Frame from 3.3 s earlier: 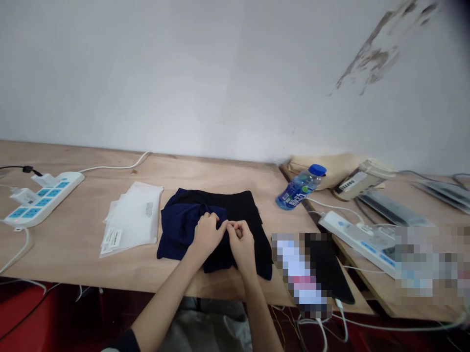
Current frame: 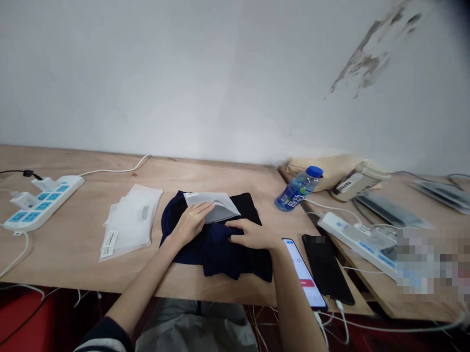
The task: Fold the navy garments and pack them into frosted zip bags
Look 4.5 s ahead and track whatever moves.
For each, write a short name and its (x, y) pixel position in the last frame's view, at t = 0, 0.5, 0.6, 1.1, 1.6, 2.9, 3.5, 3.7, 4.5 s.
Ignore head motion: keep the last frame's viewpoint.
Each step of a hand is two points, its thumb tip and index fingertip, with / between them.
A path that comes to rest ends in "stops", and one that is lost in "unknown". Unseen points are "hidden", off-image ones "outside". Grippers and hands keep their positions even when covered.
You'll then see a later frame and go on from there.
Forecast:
navy garment: (220, 241) (209, 235) (209, 235) (210, 235) (218, 235) (214, 234) (216, 228) (214, 226) (217, 222)
frosted zip bag: (212, 205) (213, 207) (213, 206) (214, 206) (215, 207) (211, 206) (213, 212) (213, 214) (215, 217)
left hand: (202, 215)/(218, 205) (197, 224)/(215, 211) (198, 222)/(215, 211) (203, 217)/(207, 219) (212, 220)/(222, 210) (194, 237)/(211, 226) (198, 228)/(206, 218) (196, 226)/(202, 226) (190, 224)/(190, 232)
right hand: (231, 236)/(220, 233) (220, 225)/(215, 223) (221, 223)/(216, 222) (217, 229)/(210, 218) (232, 223)/(232, 224) (234, 237)/(222, 219) (238, 231)/(228, 219) (231, 230)/(224, 224) (193, 234)/(189, 240)

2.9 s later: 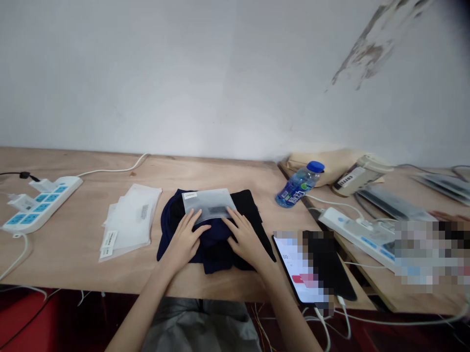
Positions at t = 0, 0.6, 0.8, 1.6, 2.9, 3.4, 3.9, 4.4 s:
navy garment: (214, 232) (215, 226) (213, 224) (215, 220) (214, 211) (212, 191) (205, 185) (216, 166)
frosted zip bag: (209, 204) (212, 210) (212, 212) (214, 215) (214, 209) (211, 189) (203, 184) (218, 164)
left hand: (194, 235)/(210, 225) (197, 226)/(205, 216) (195, 224)/(201, 225) (189, 223)/(189, 231) (192, 223)/(190, 209) (195, 226)/(194, 214) stops
right hand: (233, 234)/(221, 217) (238, 229)/(227, 217) (230, 227)/(223, 222) (191, 233)/(188, 238) (236, 200)/(238, 207) (231, 190)/(234, 182) (221, 179)/(217, 183) (237, 156)/(227, 156)

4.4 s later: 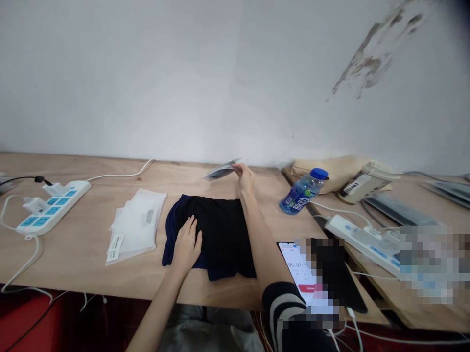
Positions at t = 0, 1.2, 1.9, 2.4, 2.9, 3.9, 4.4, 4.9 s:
black garment: (220, 233) (217, 235) (221, 235) (226, 239) (226, 246) (219, 244) (226, 247) (216, 241)
left hand: (200, 232)/(199, 218) (192, 200)/(196, 196) (185, 215)/(187, 215) (171, 242)/(176, 243) (214, 249)/(221, 228) unknown
right hand: (241, 163)/(231, 163) (237, 204)/(233, 201) (253, 220)/(250, 219) (279, 256)/(269, 248) (232, 251)/(227, 231) (240, 236)/(240, 222) (261, 230)/(255, 227) (243, 222)/(242, 224)

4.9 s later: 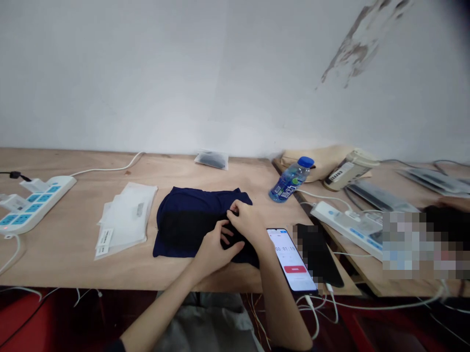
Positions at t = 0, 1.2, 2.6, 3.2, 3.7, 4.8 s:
black garment: (202, 229) (187, 228) (194, 227) (195, 228) (194, 227) (201, 226)
left hand: (241, 244)/(232, 223) (215, 220)/(218, 219) (215, 226)/(214, 230) (225, 216)/(217, 224) unknown
right hand: (233, 211)/(233, 213) (215, 251)/(212, 235) (224, 235)/(230, 235) (233, 229)/(224, 224) (224, 240)/(228, 235) (210, 244)/(218, 225)

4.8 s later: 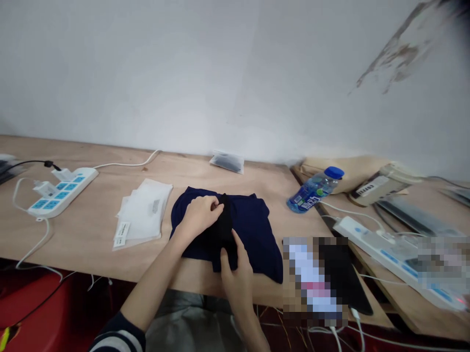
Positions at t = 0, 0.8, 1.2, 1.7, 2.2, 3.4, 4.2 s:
black garment: (217, 230) (201, 228) (205, 227) (206, 234) (200, 229) stops
left hand: (223, 204)/(218, 211) (185, 218)/(183, 223) (197, 214)/(200, 211) (213, 216)/(216, 214) (196, 233)/(199, 213) (160, 218)/(151, 213) (131, 207)/(129, 206)
right hand: (225, 249)/(234, 230) (199, 262)/(199, 237) (192, 265)/(196, 241) (189, 267)/(194, 244) (205, 226)/(204, 212) (210, 223)/(220, 221) (208, 222)/(211, 224)

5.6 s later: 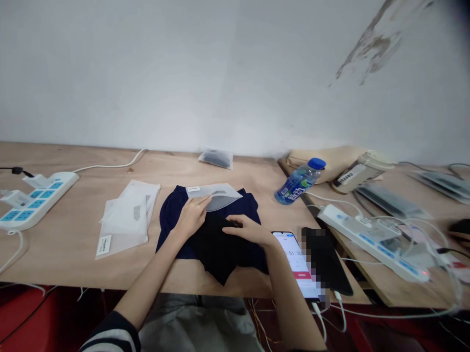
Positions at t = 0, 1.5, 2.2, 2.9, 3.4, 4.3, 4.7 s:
black garment: (222, 244) (221, 222) (222, 223) (221, 221) (223, 220) (214, 236) (213, 234)
frosted zip bag: (214, 196) (213, 191) (214, 191) (210, 191) (210, 187) (205, 208) (204, 207)
left hand: (203, 207)/(215, 199) (200, 214)/(215, 202) (207, 209)/(214, 203) (203, 212)/(210, 208) (207, 208)/(219, 198) (200, 229)/(202, 215) (199, 245)/(204, 220)
right hand: (223, 228)/(224, 230) (227, 206)/(226, 203) (231, 207)/(230, 205) (228, 207)/(227, 197) (232, 201)/(228, 190) (231, 221)/(234, 214) (233, 241)/(222, 217)

